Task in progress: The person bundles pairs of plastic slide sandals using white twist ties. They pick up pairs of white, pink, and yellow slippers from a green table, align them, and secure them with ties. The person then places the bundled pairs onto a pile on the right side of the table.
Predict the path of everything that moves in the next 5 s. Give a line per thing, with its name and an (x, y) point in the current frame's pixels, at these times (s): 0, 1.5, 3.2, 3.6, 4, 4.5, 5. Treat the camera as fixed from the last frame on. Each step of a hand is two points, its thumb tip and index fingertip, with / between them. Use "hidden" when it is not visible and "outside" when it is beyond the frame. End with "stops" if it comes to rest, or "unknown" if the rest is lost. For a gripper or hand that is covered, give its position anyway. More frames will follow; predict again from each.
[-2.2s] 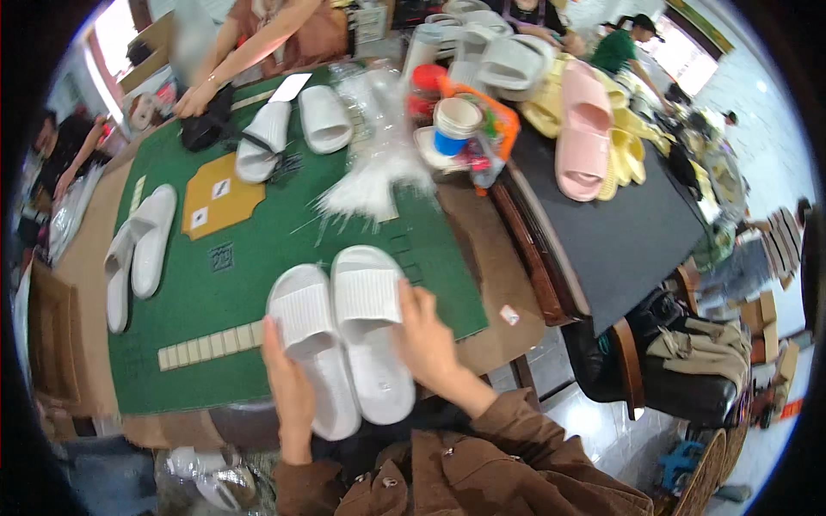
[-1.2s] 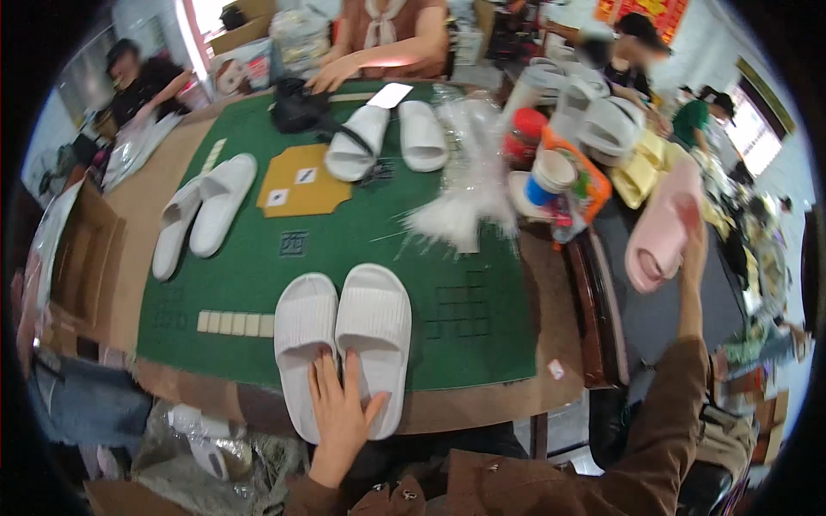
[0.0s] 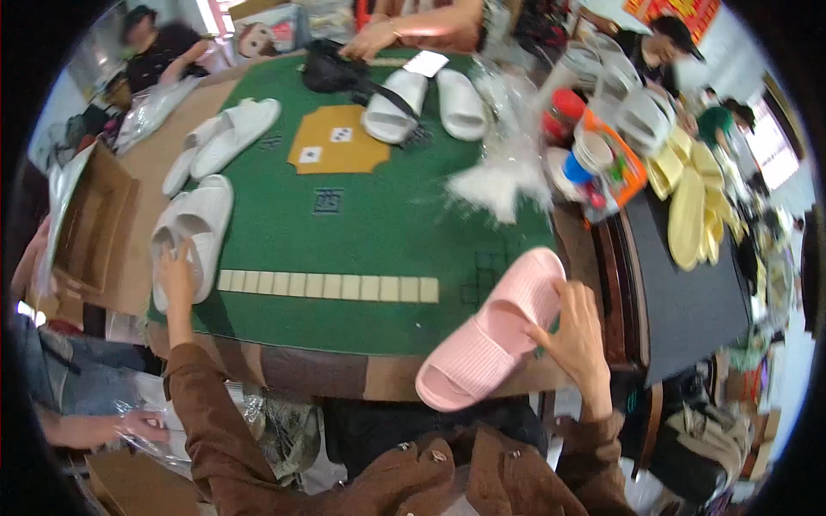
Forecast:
pink slipper: (490, 330) (450, 331) (450, 331) (450, 331) (456, 323) stops
thin white plastic tie: hidden hidden (530, 439) (465, 458) hidden hidden hidden
left hand: (185, 265)/(182, 241) (246, 295)/(237, 278) (429, 391)/(434, 382) (412, 422)/(418, 413) (417, 362)/(393, 325) (454, 351)/(413, 324) (433, 330)/(410, 322)
right hand: (521, 330)/(554, 283) (493, 342)/(495, 291) (624, 479)/(628, 477) (576, 373)/(581, 358) (454, 353)/(452, 328) (449, 331)/(440, 331) (440, 364)/(440, 327)

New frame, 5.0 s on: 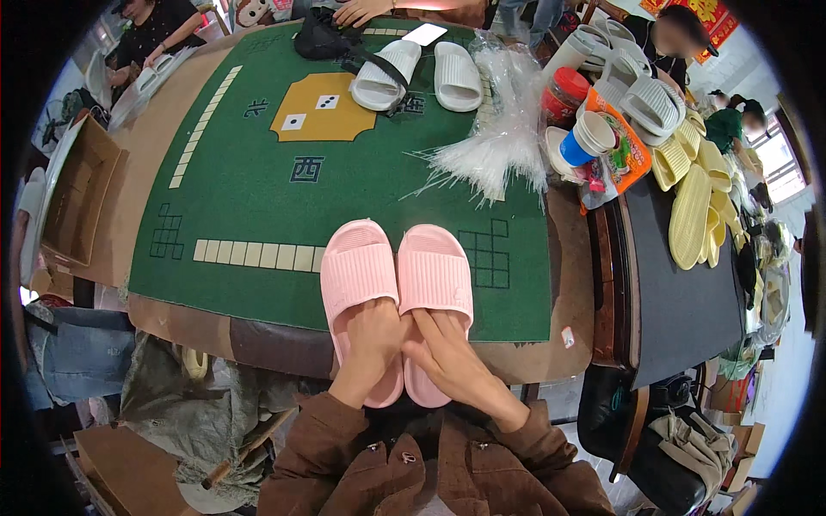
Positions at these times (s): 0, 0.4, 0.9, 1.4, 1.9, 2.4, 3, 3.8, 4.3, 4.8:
pink slipper: (434, 303) (432, 320) (432, 320) (432, 320) (432, 320) (432, 320) (432, 320) (432, 320) (444, 317) (306, 272)
pink slipper: (360, 299) (367, 299) (368, 301) (360, 300) (366, 324) (366, 324) (366, 324) (366, 324) (363, 299) (241, 260)
thin white plastic tie: hidden (423, 214) (392, 224) (386, 223) (392, 212) (386, 209) (388, 217) (375, 224) hidden hidden
left hand: (408, 309)/(386, 300) (407, 310)/(390, 300) (409, 312)/(393, 300) (409, 333)/(395, 306) (387, 216)/(389, 213) (380, 214)/(382, 217) (382, 218)/(384, 222) (372, 225)/(373, 224) (386, 359)/(383, 325) (269, 282)/(262, 258)
right hand: (409, 347)/(412, 306) (420, 229)/(421, 217) (388, 212)/(388, 212) (392, 203)/(392, 205) (397, 212)/(396, 206) (401, 222)/(389, 204) (396, 221)/(397, 217) (383, 223)/(384, 217) (588, 268)/(591, 247) (677, 235)/(679, 229)

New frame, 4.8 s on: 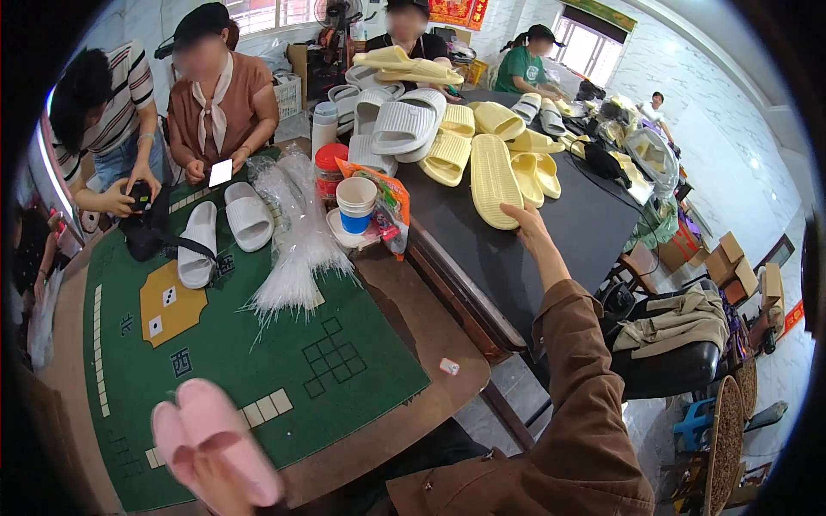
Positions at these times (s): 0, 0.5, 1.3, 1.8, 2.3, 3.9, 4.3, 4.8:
pink slipper: (228, 439) (131, 460) (120, 463) stops
pink slipper: (183, 451) (111, 470) (109, 481) stops
yellow slipper: (496, 181) (555, 230) (316, 444) (354, 424) (353, 390) (356, 400) stops
yellow slipper: hidden (531, 126) (251, 419) (219, 425) (247, 514) (302, 440) (309, 436) (307, 446)
thin white plastic tie: hidden hidden hidden hidden hidden hidden (300, 299) outside
left hand: (214, 458)/(199, 443) (111, 451)/(105, 436) (214, 418)/(221, 404) (164, 440)/(164, 429) (202, 403)/(184, 374) (365, 456)/(348, 427) (365, 451)/(352, 427) (301, 478)/(320, 461)
right hand: (504, 203)/(507, 195) (588, 299)/(601, 255) (352, 472)/(299, 423) (378, 452)/(328, 418) (383, 346)/(319, 367) (315, 294)/(306, 289) (310, 301)/(305, 296) outside

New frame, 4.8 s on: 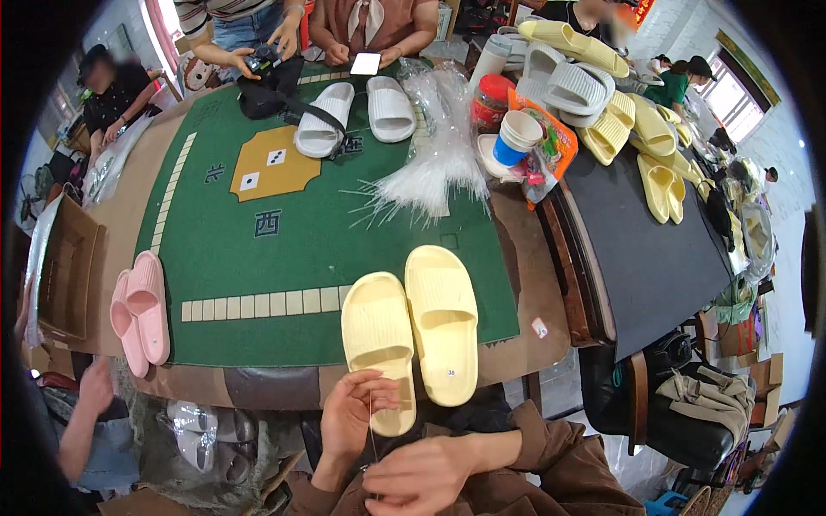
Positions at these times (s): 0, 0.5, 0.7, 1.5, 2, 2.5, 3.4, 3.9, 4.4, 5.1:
thin white plastic tie: (373, 445) (400, 432) (433, 423) (379, 261) (383, 254) (392, 254) (386, 251) (363, 255) (366, 255) (372, 257)
left hand: (351, 381)/(378, 371) (284, 368)/(269, 335) (352, 399)/(345, 380) (440, 362)/(399, 325) (420, 335)/(387, 290) (423, 328)/(391, 286) (365, 338)/(361, 325) (363, 262)/(365, 261) (356, 261)/(359, 262) (367, 258)/(369, 262)
right hand: (387, 505)/(373, 501) (473, 418)/(476, 402) (481, 372)/(476, 367) (420, 318)/(426, 322) (443, 342)/(437, 326) (402, 246)/(404, 244) (395, 249)/(388, 249) (375, 261)/(371, 251) (380, 254)/(379, 249) (380, 260)/(378, 252)

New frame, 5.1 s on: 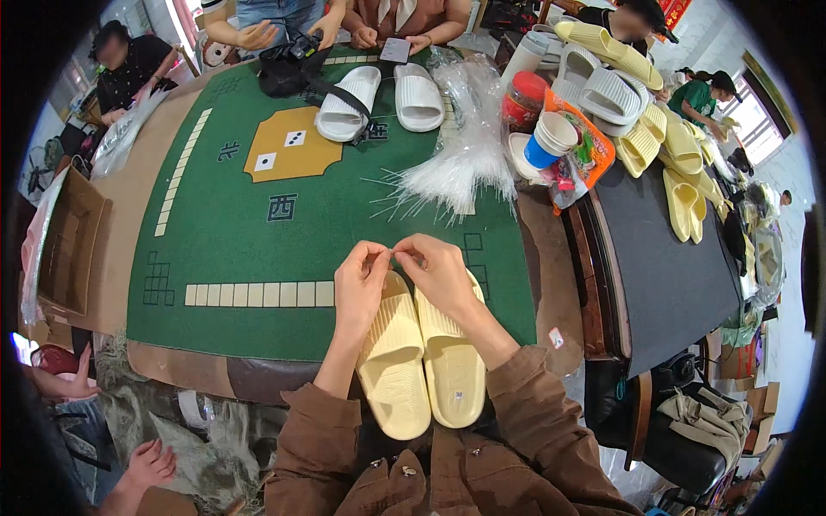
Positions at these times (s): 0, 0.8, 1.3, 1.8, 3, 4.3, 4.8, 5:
yellow slipper: (452, 351) (452, 351) (452, 351) (452, 351) (465, 335) (157, 293) (155, 310) (155, 310)
yellow slipper: (392, 359) (392, 359) (392, 359) (392, 359) (382, 333) (127, 302) stops
pair of yellow slippers: (685, 206) (685, 206) (685, 206) (685, 206) (680, 206) (663, 268) (518, 346) (417, 317)
left hand: (385, 253)/(387, 256) (383, 253)/(386, 257) (385, 254)/(388, 258) (382, 268)/(379, 273) (422, 373)/(416, 340) (173, 313)/(168, 295) (319, 337)/(329, 314) (351, 372)/(354, 347)
right hand: (400, 255)/(398, 247) (399, 255)/(399, 249) (400, 255)/(398, 248) (388, 265)/(387, 254) (672, 231)/(672, 228) (669, 264)/(676, 262) (519, 371)/(528, 351) (402, 334)/(418, 317)

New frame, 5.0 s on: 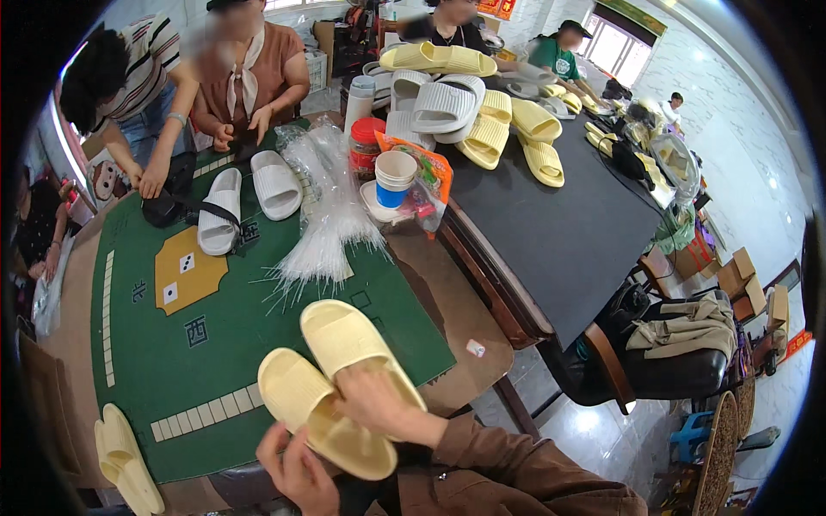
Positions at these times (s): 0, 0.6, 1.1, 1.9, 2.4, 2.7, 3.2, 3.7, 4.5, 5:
pair of yellow slippers: (341, 384) (341, 381) (285, 378) (285, 381) (285, 376) (286, 367) (283, 380) (258, 398) (134, 426) (134, 427)
yellow slipper: (483, 139) (483, 139) (509, 163) (528, 216) (517, 215) (517, 215) (528, 224) (486, 365) (357, 392) (370, 389)
yellow slipper: hidden hidden (483, 139) (483, 139) (483, 139) (496, 133) (515, 167) (508, 256) (389, 301) (408, 304)
left hand: (305, 450)/(296, 428) (364, 410)/(335, 381) (288, 412)/(274, 384) (283, 412)/(270, 385) (286, 415)/(272, 392) (291, 407)/(279, 386) (293, 412)/(278, 386) (296, 412)/(279, 387) (140, 440)/(131, 422) (366, 408)/(369, 377)
right hand: (340, 402)/(347, 382) (512, 190)/(512, 174) (528, 169)/(524, 140) (555, 234)/(544, 192) (483, 173)/(488, 162) (480, 156)/(484, 142) (536, 202)/(536, 186) (518, 322)/(526, 302) (403, 360)/(395, 359) (421, 265)/(399, 254)

